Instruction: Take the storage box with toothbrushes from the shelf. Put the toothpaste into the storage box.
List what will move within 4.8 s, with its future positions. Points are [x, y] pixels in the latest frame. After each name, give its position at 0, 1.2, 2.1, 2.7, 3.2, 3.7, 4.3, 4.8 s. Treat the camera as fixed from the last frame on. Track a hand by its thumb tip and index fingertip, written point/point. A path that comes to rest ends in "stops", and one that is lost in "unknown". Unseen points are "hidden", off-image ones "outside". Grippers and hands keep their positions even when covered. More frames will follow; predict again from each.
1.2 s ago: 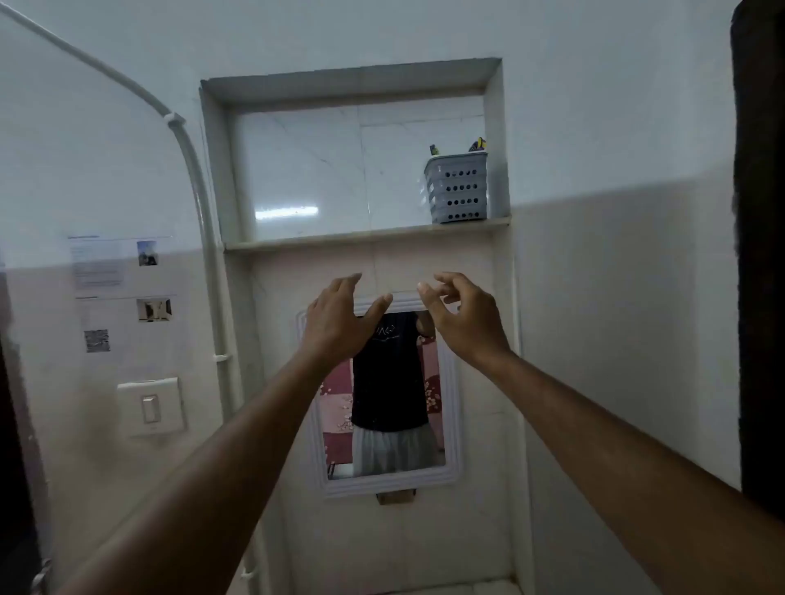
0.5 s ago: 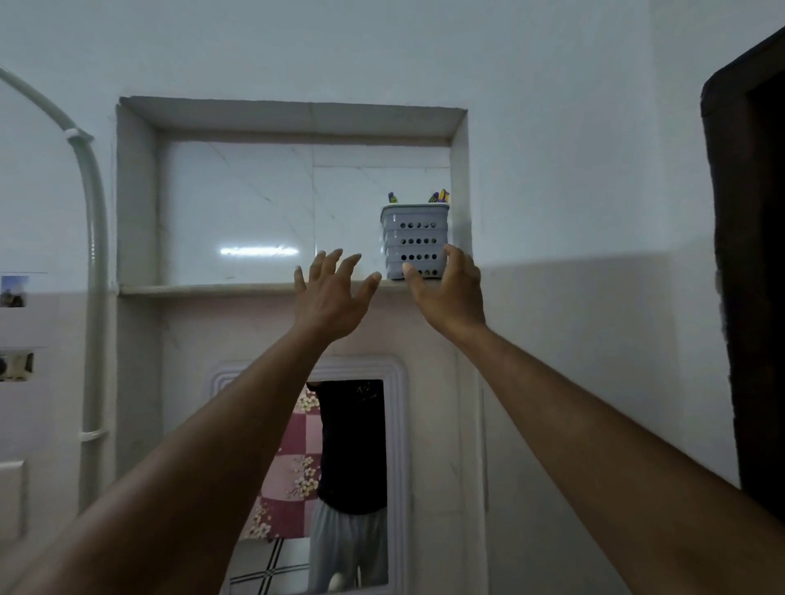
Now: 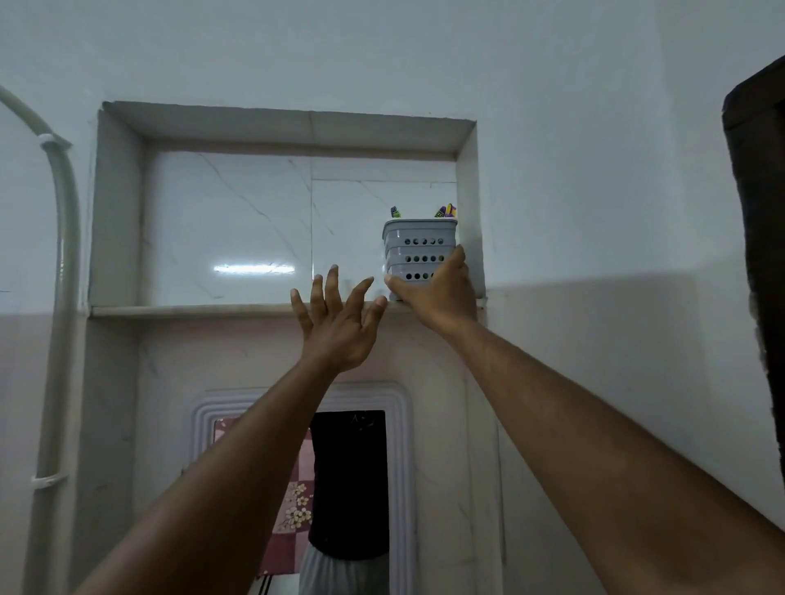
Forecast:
gray perforated toothbrush storage box: [420, 255] [449, 527] outside outside outside outside outside outside
left hand: [379, 301]/[368, 276] [354, 548]/[348, 503] outside outside outside outside outside outside
right hand: [385, 278]/[450, 250] [385, 551]/[496, 465] outside outside outside outside outside outside

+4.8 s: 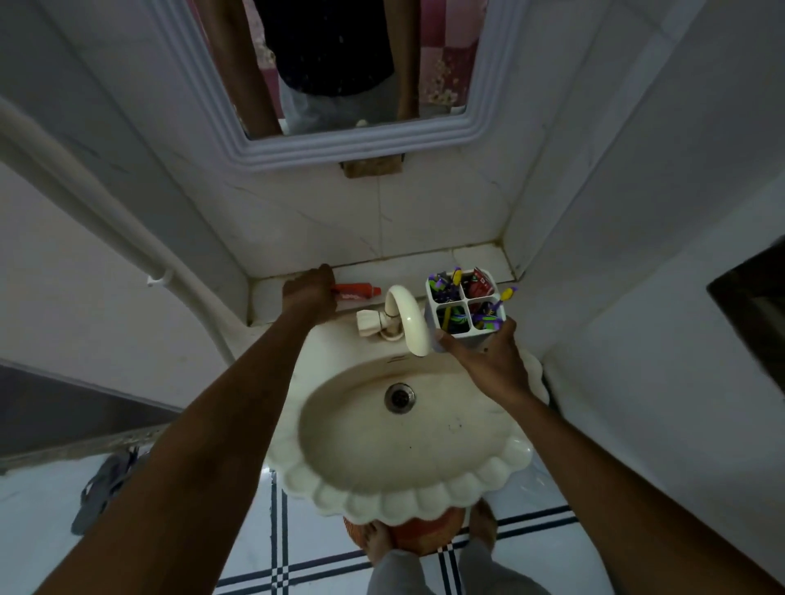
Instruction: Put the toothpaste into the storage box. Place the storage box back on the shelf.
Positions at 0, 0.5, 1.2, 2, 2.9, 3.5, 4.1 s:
gray perforated toothbrush storage box: [466, 307] [470, 310] [472, 311] [542, 293] hidden hidden hidden
red toothpaste tube with red cap: [347, 290] [425, 277] [463, 315] [525, 240] stops
left hand: [334, 294]/[324, 282] [408, 268]/[407, 254] [452, 295]/[456, 292] [466, 263]/[440, 242] unknown
right hand: [436, 336]/[488, 315] [435, 339]/[488, 318] [435, 342]/[493, 311] [505, 302]/[573, 271] unknown

